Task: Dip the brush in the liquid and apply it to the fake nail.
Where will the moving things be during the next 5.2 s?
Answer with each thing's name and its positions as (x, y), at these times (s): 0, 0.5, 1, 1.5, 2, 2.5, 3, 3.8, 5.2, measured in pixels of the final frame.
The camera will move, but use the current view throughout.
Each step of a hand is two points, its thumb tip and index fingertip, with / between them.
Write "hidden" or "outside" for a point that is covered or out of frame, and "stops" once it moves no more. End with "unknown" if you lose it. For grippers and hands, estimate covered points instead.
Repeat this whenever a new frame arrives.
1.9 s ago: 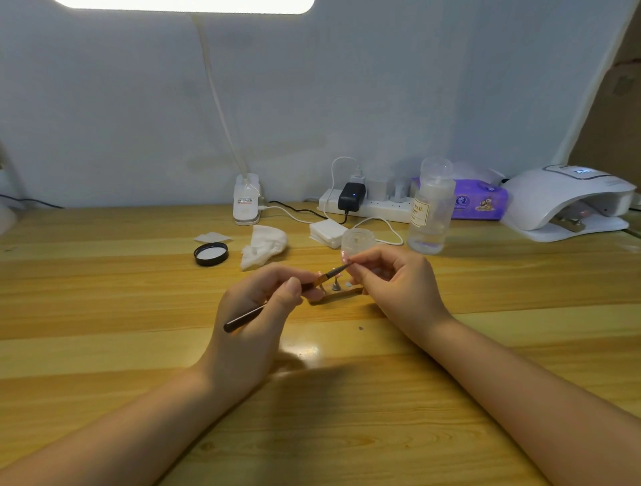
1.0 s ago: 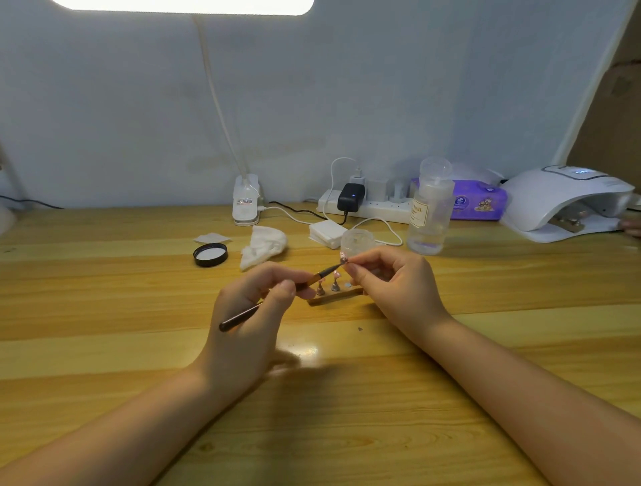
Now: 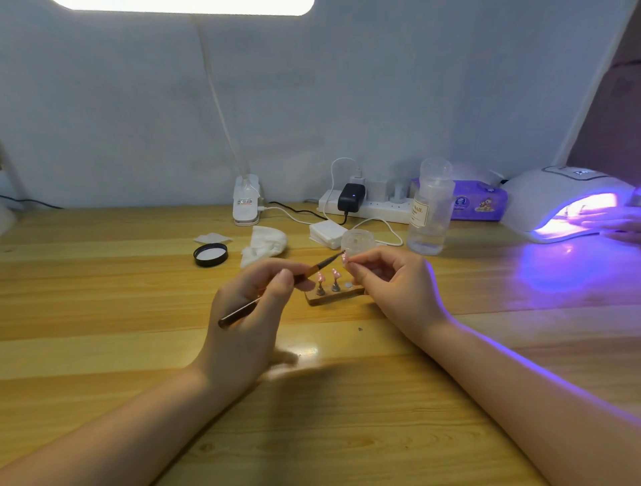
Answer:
thin brown nail brush: (281, 288) (284, 285) (289, 285) (294, 287) (286, 295) (277, 282) (281, 284) (288, 286) (292, 304)
pink fake nail on metal stand: (347, 261) (346, 261) (346, 259) (348, 260) (350, 260) (350, 261) (350, 276) (340, 281) (340, 281)
left hand: (293, 271)/(312, 269) (292, 273)/(312, 266) (302, 275)/(317, 263) (307, 279)/(323, 266) (296, 281)/(316, 276) (284, 271)/(303, 263) (295, 273)/(307, 265) (302, 281)/(313, 268) (305, 291)/(321, 287)
right hand: (350, 267)/(347, 261) (350, 267)/(348, 262) (350, 266)/(347, 259) (352, 266)/(347, 258) (352, 265)/(348, 260) (349, 264)/(349, 270) (345, 277)/(347, 279) (349, 278)/(352, 284) (349, 273)/(344, 266)

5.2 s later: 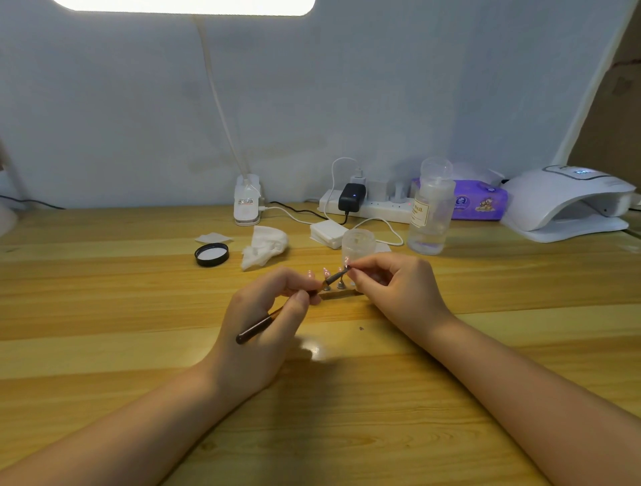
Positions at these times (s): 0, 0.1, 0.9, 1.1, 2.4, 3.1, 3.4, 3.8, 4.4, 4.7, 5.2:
thin brown nail brush: (293, 304) (291, 302) (288, 300) (288, 289) (322, 186) (352, 203) (348, 205) (338, 183) (274, 270) (285, 296) (288, 298)
left hand: (307, 291)/(322, 286) (304, 287)/(320, 283) (298, 284)/(319, 280) (297, 274)/(316, 271) (336, 177)/(342, 190) (359, 198)/(358, 219) (358, 202)/(356, 225) (347, 169)/(347, 196) (292, 255)/(306, 250) (312, 278)/(318, 268) (312, 281)/(326, 269)
right hand: (350, 273)/(345, 265) (350, 272)/(345, 264) (352, 273)/(345, 264) (349, 272)/(344, 265) (350, 273)/(350, 271) (349, 279)/(353, 280) (348, 279)/(351, 281) (349, 278)/(352, 279) (348, 271)/(347, 268) stops

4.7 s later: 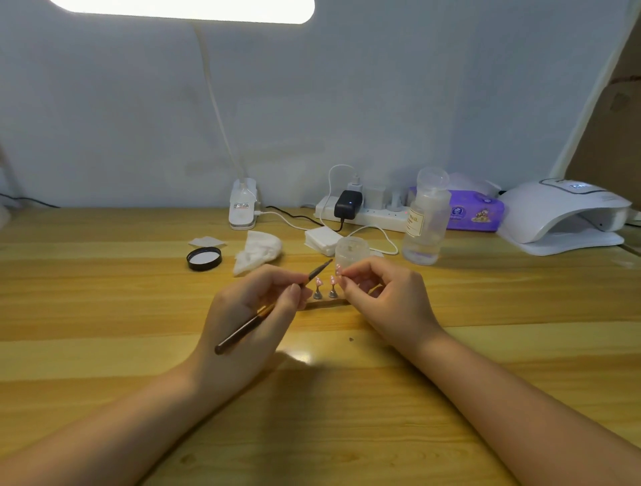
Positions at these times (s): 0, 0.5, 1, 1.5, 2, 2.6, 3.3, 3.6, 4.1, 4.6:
thin brown nail brush: (273, 306) (276, 308) (277, 310) (277, 315) (267, 321) (269, 309) (268, 311) (268, 315) (269, 309) (264, 304)
left hand: (301, 288)/(308, 277) (300, 291)/(316, 279) (303, 294)/(316, 283) (301, 302)/(317, 293) (294, 300)/(311, 298) (294, 291)/(310, 288) (290, 290)/(307, 284) (292, 295)/(309, 291) (290, 291)/(307, 287) (284, 283)/(301, 276)
right hand: (340, 280)/(339, 276) (338, 283)/(335, 276) (339, 284)/(334, 278) (341, 283)/(336, 276) (339, 283)/(336, 277) (338, 283)/(335, 276) (339, 285)/(334, 278) (339, 284)/(334, 277) (341, 280)/(340, 276) (340, 282)/(345, 290)

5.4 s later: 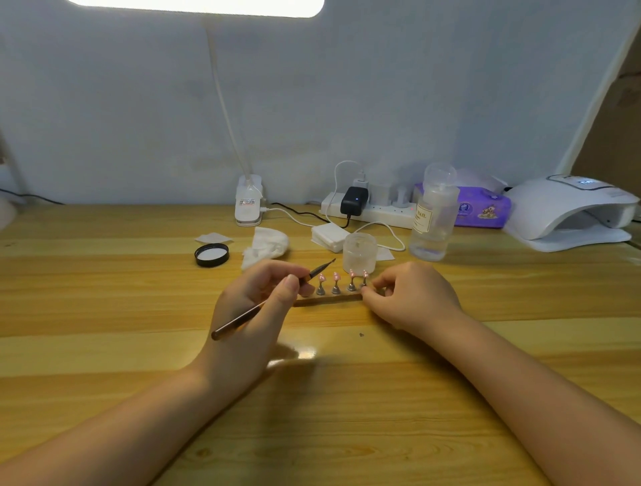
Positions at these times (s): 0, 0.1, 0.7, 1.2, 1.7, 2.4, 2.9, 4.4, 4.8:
thin brown nail brush: (273, 298) (274, 298) (277, 300) (287, 303) (283, 310) (290, 308) (293, 310) (277, 292) (279, 303)
pink fake nail on metal stand: (366, 280) (366, 280) (360, 280) (350, 265) stops
left hand: (296, 281)/(309, 273) (296, 281)/(309, 274) (301, 283)/(312, 276) (308, 285)/(322, 269) (304, 292)/(321, 285) (315, 295)/(330, 284) (316, 296)/(329, 282) (295, 276)/(310, 268) (298, 285)/(319, 280)
right hand: (362, 283)/(372, 292) (357, 282)/(366, 290) (357, 278)/(356, 283) (351, 272)/(346, 263) (349, 272)/(344, 264) (348, 274)/(345, 265) (352, 275)/(348, 269) (345, 274)/(343, 264) (350, 271)/(345, 263)

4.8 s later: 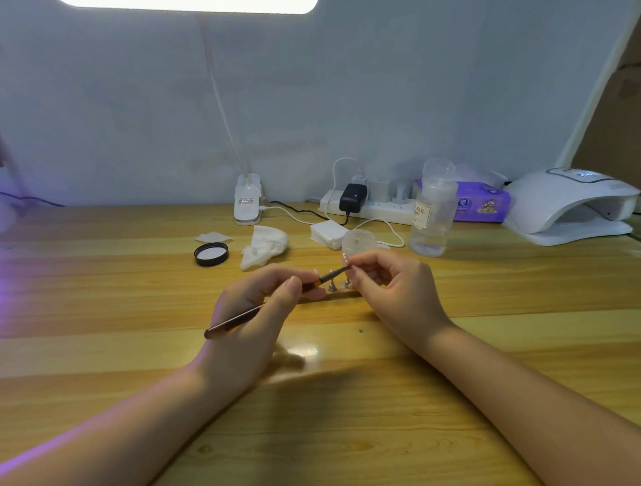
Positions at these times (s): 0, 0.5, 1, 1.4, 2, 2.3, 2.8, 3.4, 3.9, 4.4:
pink fake nail on metal stand: (347, 262) (345, 260) (346, 261) (347, 261) (345, 261) (347, 261) (375, 250) (361, 276) (361, 283) (361, 283)
left hand: (296, 282)/(317, 277) (297, 281)/(314, 276) (304, 287)/(321, 278) (305, 290)/(320, 280) (313, 289)/(328, 272) (309, 287)/(324, 273) (301, 283)/(316, 273) (302, 284)/(315, 272) (300, 283)/(313, 270) (290, 276)/(305, 261)
right hand: (349, 268)/(343, 260) (350, 266)/(344, 260) (351, 268)/(346, 262) (352, 267)/(347, 261) (353, 269)/(348, 264) (353, 266)/(348, 262) (371, 251)/(373, 249) (356, 277)/(359, 278) (354, 288)/(358, 275) (354, 307)/(363, 291)

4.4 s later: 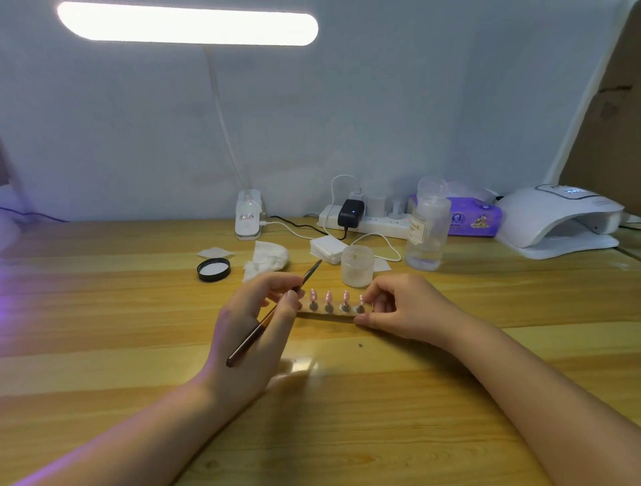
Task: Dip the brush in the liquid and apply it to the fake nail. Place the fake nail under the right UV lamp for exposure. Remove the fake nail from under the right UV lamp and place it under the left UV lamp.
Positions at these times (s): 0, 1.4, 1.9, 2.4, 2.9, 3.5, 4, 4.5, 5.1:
thin brown nail brush: (274, 312) (459, 270) (460, 273) (460, 272) (459, 273) (459, 271) (456, 269) (435, 268) (207, 265)
wooden fake nail holder bar: (330, 312) (625, 251) (590, 244) (562, 239) (562, 239) (562, 239) (562, 239) (562, 239) hidden
left hand: (293, 294)/(306, 279) (477, 262)/(484, 267) (475, 263)/(485, 268) (476, 263)/(484, 267) (474, 262)/(482, 266) (474, 262)/(483, 267) (466, 263)/(463, 259) (423, 289)/(435, 269) (144, 277)/(152, 277)
right hand: (353, 322)/(362, 306) (619, 262)/outside unknown

